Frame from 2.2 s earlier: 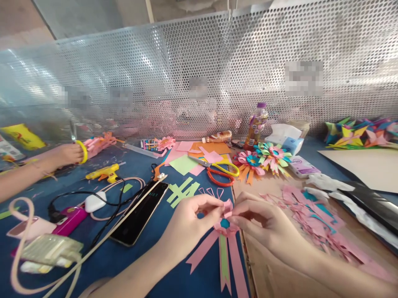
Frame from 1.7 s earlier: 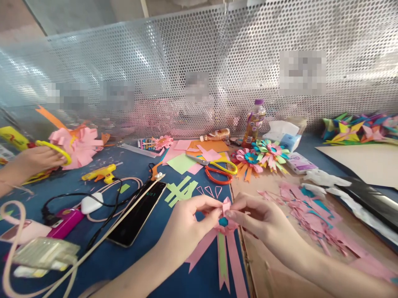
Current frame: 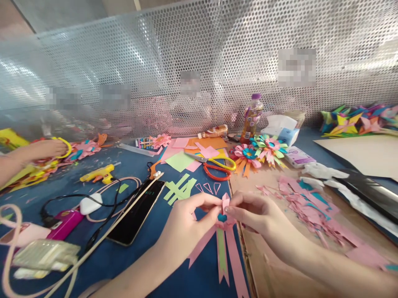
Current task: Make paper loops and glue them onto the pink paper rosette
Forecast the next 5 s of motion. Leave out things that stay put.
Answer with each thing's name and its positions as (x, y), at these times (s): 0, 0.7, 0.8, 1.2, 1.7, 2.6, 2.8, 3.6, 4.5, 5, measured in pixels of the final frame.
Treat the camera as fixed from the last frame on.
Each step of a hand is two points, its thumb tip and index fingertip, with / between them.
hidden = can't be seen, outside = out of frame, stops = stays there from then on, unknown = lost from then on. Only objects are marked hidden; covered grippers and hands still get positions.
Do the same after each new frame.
left hand: (218, 208)/(228, 208) (216, 207)/(226, 208) (216, 211)/(227, 212) (217, 230)/(234, 220) (219, 235)/(242, 224) (218, 234)/(241, 226) (218, 233)/(242, 225) (220, 212)/(227, 211) (222, 217)/(232, 216) (220, 216)/(232, 217)
right hand: (225, 208)/(230, 217) (233, 213)/(233, 209) (240, 222)/(237, 214) (249, 236)/(240, 228) (248, 230)/(241, 232) (248, 231)/(241, 233) (247, 231)/(239, 231) (232, 216)/(232, 225) (232, 221)/(232, 231) (232, 222)/(231, 229)

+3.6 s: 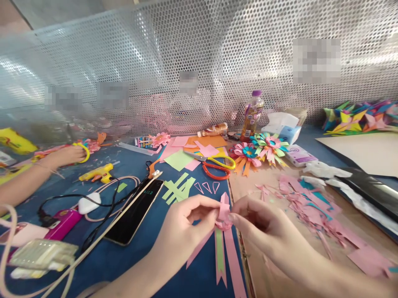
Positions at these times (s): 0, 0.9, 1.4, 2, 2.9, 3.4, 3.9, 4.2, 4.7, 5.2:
small pink paper loop: (225, 217) (226, 220) (226, 221) (230, 225) (224, 218) (223, 223) (234, 229) (262, 238) stops
left hand: (218, 213)/(225, 212) (219, 218)/(229, 217) (217, 218)/(229, 219) (217, 226)/(232, 224) (225, 214)/(226, 209) (225, 220)/(227, 217) (231, 229)/(234, 222) (243, 249)/(256, 251) (260, 261)/(264, 254) (263, 261)/(271, 249)
right hand: (230, 218)/(230, 226) (230, 222)/(230, 232) (229, 223)/(229, 231) (231, 219)/(240, 229) (224, 219)/(226, 226) (227, 223)/(228, 229) (236, 230)/(242, 236) (263, 235)/(264, 245) (266, 234)/(265, 242) (268, 236)/(266, 243)

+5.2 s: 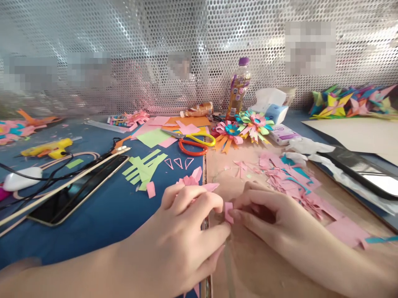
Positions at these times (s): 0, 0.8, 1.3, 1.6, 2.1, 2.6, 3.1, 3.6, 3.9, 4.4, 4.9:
small pink paper loop: (229, 213) (230, 213) (230, 214) (230, 214) (230, 214) (230, 214) (230, 213) (230, 214) (234, 227) (236, 252) (237, 244)
left hand: (222, 240)/(234, 227) (222, 236)/(233, 226) (221, 234)/(227, 227) (222, 234)/(228, 227) (221, 235)/(227, 230) (221, 235)/(233, 233) (221, 233)/(234, 230) (218, 230)/(227, 228) (211, 221)/(230, 221) (220, 235)/(238, 240) (222, 234)/(235, 238)
right hand: (235, 213)/(232, 221) (235, 213)/(235, 224) (236, 211)/(237, 224) (236, 212)/(238, 226) (235, 213)/(233, 224) (239, 212)/(237, 226) (238, 212)/(242, 230) (237, 211)/(239, 226) (235, 219)/(238, 237) (235, 235)/(245, 248) (247, 222)/(249, 243)

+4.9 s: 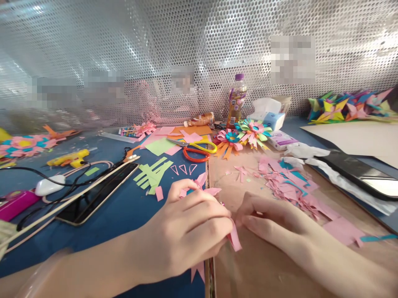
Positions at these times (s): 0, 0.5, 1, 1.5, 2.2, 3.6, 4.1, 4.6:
left hand: (222, 229)/(233, 232) (221, 226)/(227, 229) (214, 231)/(228, 236) (220, 237)/(230, 236) (224, 237)/(232, 238) (223, 237)/(231, 240) (222, 235)/(230, 240) (221, 232)/(231, 239)
right hand: (244, 219)/(247, 238) (254, 242)/(247, 247) (257, 238)/(253, 253) (257, 238)/(251, 248) (254, 236)/(249, 243) (252, 234)/(247, 240) (255, 235)/(249, 242) (256, 237)/(247, 239)

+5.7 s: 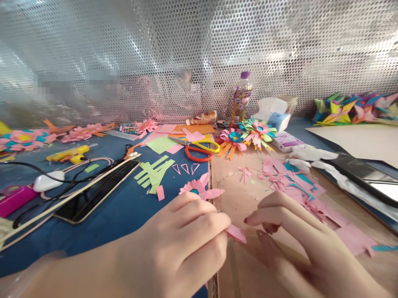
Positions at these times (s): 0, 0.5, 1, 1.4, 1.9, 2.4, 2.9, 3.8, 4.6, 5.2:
small pink paper loop: (236, 233) (236, 235) (236, 236) (237, 236) (238, 238) (242, 245) (242, 246) (240, 245) (238, 243) (237, 242)
left hand: (210, 249)/(228, 247) (210, 249)/(228, 247) (210, 250)/(230, 248) (211, 249)/(229, 247) (215, 254)/(231, 248) (221, 248)/(229, 253) (222, 249)/(231, 254) (218, 251)/(229, 256) (216, 247)/(222, 254) (217, 248)/(224, 252)
right hand: (266, 240)/(251, 237) (268, 240)/(246, 233) (267, 239)/(244, 238) (267, 238)/(243, 234) (252, 234)/(239, 237) (240, 224)/(248, 250) (240, 220)/(249, 240) (241, 222)/(248, 240) (242, 229)/(250, 234) (244, 229)/(252, 238)

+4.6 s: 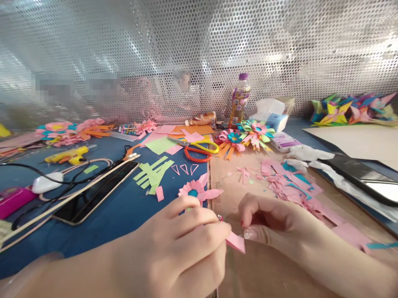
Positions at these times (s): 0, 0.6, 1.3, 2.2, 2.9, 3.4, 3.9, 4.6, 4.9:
small pink paper loop: (236, 242) (235, 241) (240, 252) (239, 253) (240, 257) (238, 250) (235, 248) (232, 244) (233, 241)
left hand: (215, 247)/(221, 253) (216, 247)/(223, 251) (218, 263)/(223, 265) (224, 260)/(225, 281) (218, 271)/(216, 281) (219, 272)/(226, 271) (218, 259)/(228, 267) (233, 263)/(224, 249) (224, 245)/(231, 250)
right hand: (240, 228)/(248, 234) (242, 229)/(250, 237) (239, 234)/(247, 253) (240, 244)/(246, 266) (243, 242)/(249, 263) (241, 228)/(249, 245) (239, 223)/(239, 232) (246, 213)/(229, 217) (246, 217)/(234, 229)

